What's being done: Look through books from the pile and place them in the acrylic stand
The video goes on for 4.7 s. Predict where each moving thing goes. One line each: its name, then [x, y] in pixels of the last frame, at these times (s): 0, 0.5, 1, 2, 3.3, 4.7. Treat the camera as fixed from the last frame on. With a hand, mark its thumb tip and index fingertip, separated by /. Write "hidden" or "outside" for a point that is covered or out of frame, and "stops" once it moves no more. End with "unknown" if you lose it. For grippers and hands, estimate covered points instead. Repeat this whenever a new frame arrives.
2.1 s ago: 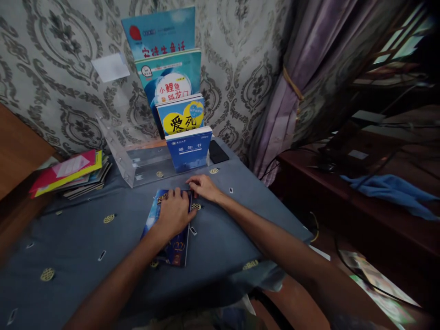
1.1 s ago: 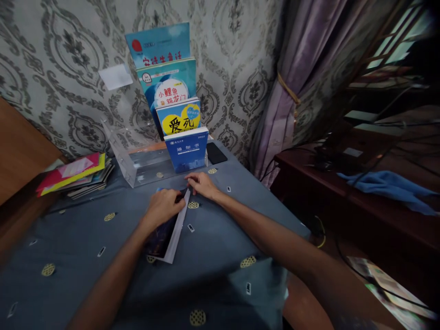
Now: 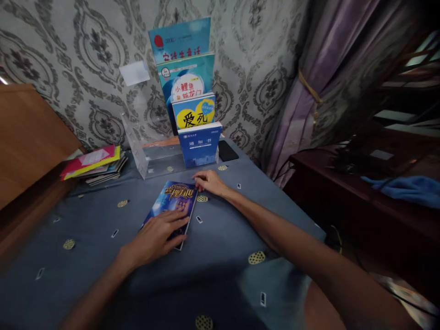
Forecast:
dark blue book with gold title: [171, 213] [169, 211] [173, 206] [173, 209] [172, 176] [174, 172]
left hand: [185, 235]/[192, 219] [185, 238]/[190, 223] [186, 203]/[191, 195] [176, 185]/[179, 178] [149, 156]/[153, 157] [175, 182]/[172, 179]
right hand: [196, 180]/[190, 181] [190, 187]/[183, 186] [191, 187]/[181, 180] [189, 231]/[176, 191] [188, 178]/[184, 180] [192, 177]/[187, 171]

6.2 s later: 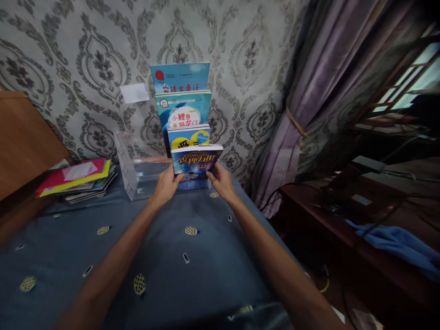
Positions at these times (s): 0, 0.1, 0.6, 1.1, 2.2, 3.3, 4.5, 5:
dark blue book with gold title: [195, 163] [195, 165] [191, 170] [192, 171] [195, 171] [195, 171] [191, 171] [189, 173]
left hand: [181, 173]/[180, 167] [181, 174]/[179, 171] [178, 176]/[174, 173] [178, 176]/[177, 175] [178, 180]/[177, 170] [178, 176]/[175, 166] [180, 168]/[170, 152] [177, 147]/[169, 126]
right hand: [206, 171]/[205, 165] [207, 173]/[206, 168] [209, 174]/[208, 164] [206, 176]/[206, 163] [208, 172]/[205, 160] [206, 171]/[206, 160] [207, 154]/[210, 149] [198, 133]/[199, 123]

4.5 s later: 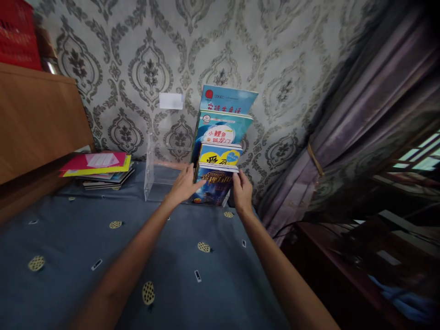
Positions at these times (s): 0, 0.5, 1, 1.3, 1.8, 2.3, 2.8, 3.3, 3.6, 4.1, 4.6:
left hand: [205, 180]/[197, 163] [207, 159]/[204, 138] [204, 159]/[203, 138] [202, 155]/[204, 140] [200, 157]/[207, 139] [198, 158]/[205, 138] [198, 159]/[205, 139] stops
right hand: [235, 173]/[235, 168] [231, 151]/[231, 141] [233, 153]/[231, 144] [231, 154]/[231, 144] [232, 154]/[232, 144] [232, 155]/[232, 144] [232, 157]/[230, 147] [219, 159]/[212, 147] [213, 161]/[205, 150] stops

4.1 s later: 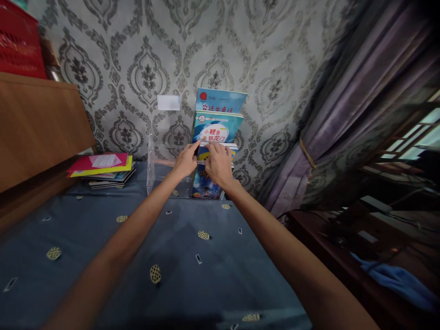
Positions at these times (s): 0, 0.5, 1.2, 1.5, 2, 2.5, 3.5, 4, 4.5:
right hand: [210, 157]/[203, 147] [209, 155]/[203, 147] [222, 158]/[216, 145] [224, 187]/[216, 181] [153, 229]/[139, 226] [54, 324]/[47, 320] [77, 287]/[57, 272] [70, 293]/[59, 275] [70, 295]/[61, 276]

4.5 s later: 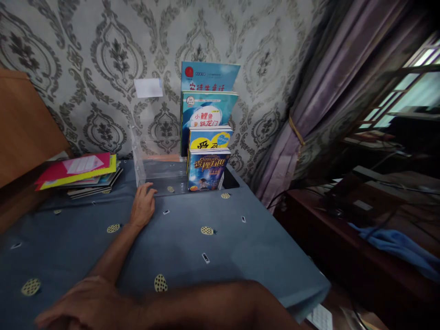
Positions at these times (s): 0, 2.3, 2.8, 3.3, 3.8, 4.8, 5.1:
pink book: [77, 167] [74, 165] [74, 183] [97, 227] [106, 228] [171, 251] [172, 251]
left hand: [150, 197]/[157, 193] [109, 167]/[108, 162] [96, 188]/[97, 188] [113, 256]/[118, 252] [87, 230]/[86, 220] [159, 214]/[165, 209] [151, 218]/[153, 219]
right hand: outside/[37, 322] [79, 311]/[65, 318] [82, 307]/[63, 320] [95, 269]/[75, 280] [144, 236]/[133, 234] [169, 226]/[163, 225] [163, 234]/[155, 223]

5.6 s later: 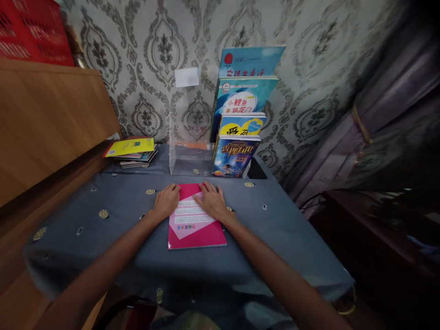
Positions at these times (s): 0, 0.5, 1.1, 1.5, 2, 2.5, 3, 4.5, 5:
left hand: [178, 192]/[180, 192] [178, 193]/[181, 191] [181, 195]/[192, 189] [195, 185]/[196, 185] [191, 184]/[196, 182] [197, 187]/[199, 188] [202, 185]/[199, 189] [207, 184]/[204, 188] [198, 182]/[199, 180]
right hand: [195, 196]/[199, 185] [199, 194]/[200, 186] [203, 192]/[201, 185] [205, 192]/[206, 184] [204, 192]/[208, 186] [210, 190]/[207, 191] [207, 191]/[208, 192] [205, 188]/[205, 191] [206, 193]/[203, 189]

